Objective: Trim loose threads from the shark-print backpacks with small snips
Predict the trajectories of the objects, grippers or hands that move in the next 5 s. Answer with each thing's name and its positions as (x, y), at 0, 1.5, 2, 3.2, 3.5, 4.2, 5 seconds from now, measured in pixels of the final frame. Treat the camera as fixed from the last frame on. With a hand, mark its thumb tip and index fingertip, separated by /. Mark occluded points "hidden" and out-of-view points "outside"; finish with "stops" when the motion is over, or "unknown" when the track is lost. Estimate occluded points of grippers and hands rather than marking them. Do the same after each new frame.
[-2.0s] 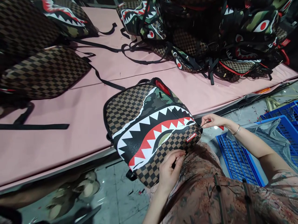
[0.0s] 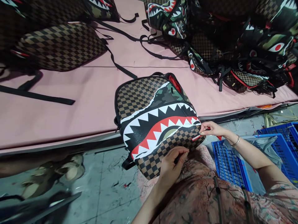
shark-print checkered backpack: (157, 123) hidden (179, 108) (178, 107) (177, 106) (177, 107) (176, 113)
small black and red snips: (204, 131) hidden (176, 130) (179, 129) (177, 130) (173, 131) (148, 119)
left hand: (185, 154)/(189, 153) (128, 153)/(129, 148) (154, 145)/(153, 138) (165, 143)/(159, 140) (166, 143)/(161, 140) (166, 143)/(161, 141) (150, 139)/(143, 131)

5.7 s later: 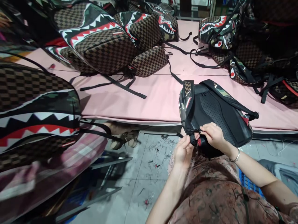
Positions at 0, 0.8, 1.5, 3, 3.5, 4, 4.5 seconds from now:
small black and red snips: (198, 131) (198, 132) (199, 132) (199, 131) (198, 131) (202, 134) (207, 135)
right hand: (202, 132)/(199, 131) (201, 133)/(198, 132) (203, 133)/(200, 132) (203, 132)/(200, 131) (202, 132)/(199, 131) (193, 141)/(198, 136) (198, 140)/(199, 133)

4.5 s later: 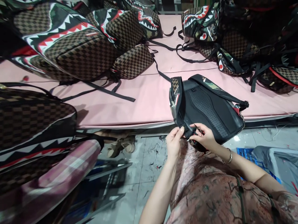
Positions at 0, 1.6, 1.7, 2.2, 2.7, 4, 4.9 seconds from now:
small black and red snips: (197, 130) hidden (206, 128) (197, 133) (193, 133) (190, 139) (198, 136)
left hand: (184, 128)/(184, 133) (189, 136)/(187, 135) (188, 136)/(186, 136) (188, 136)/(187, 135) (185, 135)/(183, 135) (179, 139)/(182, 139) (174, 132)/(184, 132)

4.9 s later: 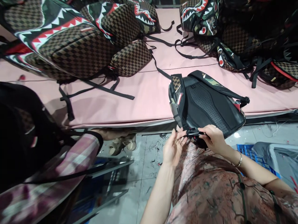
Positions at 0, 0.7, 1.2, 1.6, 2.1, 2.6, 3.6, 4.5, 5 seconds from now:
small black and red snips: (198, 133) (203, 132) (204, 132) (187, 124) (203, 110) (198, 126) (207, 132) (201, 121) (204, 130)
left hand: (175, 129)/(184, 129) (176, 130)/(185, 129) (179, 130)/(187, 131) (186, 141)/(184, 137) (189, 137)/(187, 133) (149, 158)/(153, 154) (197, 137)/(199, 142) (193, 138)/(192, 133) (195, 139)/(195, 134)
right hand: (200, 135)/(198, 132) (201, 132)/(198, 132) (200, 131)/(199, 134) (178, 129)/(179, 124) (194, 109)/(190, 112) (192, 130)/(195, 126) (205, 135)/(202, 133) (200, 124)/(200, 120) (205, 134)/(202, 131)

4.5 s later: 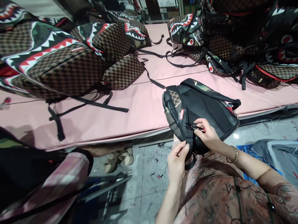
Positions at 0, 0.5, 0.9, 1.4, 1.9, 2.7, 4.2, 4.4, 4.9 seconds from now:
shark-print checkered backpack: (200, 114) (200, 114) (200, 114) (198, 115) (187, 112) (185, 114) (183, 114) stops
small black and red snips: (195, 128) (199, 137) (199, 137) (216, 127) (228, 120) (213, 128) (211, 130) (206, 136) (214, 128)
left hand: (189, 146)/(187, 141) (191, 147)/(190, 141) (189, 146)/(189, 143) (209, 149)/(213, 135) (174, 143)/(177, 136) (204, 126)/(205, 128) (187, 115)/(193, 123) (203, 121)/(197, 127) (194, 120)/(193, 125)
right hand: (194, 131)/(195, 127) (200, 141)/(198, 137) (200, 141)/(199, 140) unknown

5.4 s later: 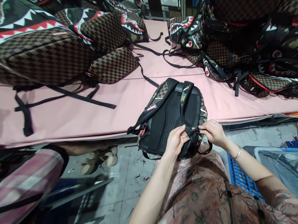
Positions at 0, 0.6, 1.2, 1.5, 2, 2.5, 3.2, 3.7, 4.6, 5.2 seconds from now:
small black and red snips: (198, 129) (205, 125) (198, 128) (199, 133) (209, 132) (199, 134) (194, 134) (201, 132) (198, 128) (201, 128)
left hand: (188, 126)/(186, 130) (188, 126)/(188, 129) (188, 126)/(187, 129) (189, 125)/(188, 129) (185, 126)/(185, 129) (185, 135)/(186, 129) (187, 134)/(187, 136) (188, 132)/(187, 134) stops
right hand: (200, 131)/(198, 130) (205, 128)/(202, 125) (200, 130)/(199, 129) (193, 140)/(193, 132) (202, 130)/(203, 136) (189, 142)/(197, 139) (187, 140)/(191, 138) (200, 134)/(199, 134) (195, 132)/(199, 134) (198, 132)/(200, 134)

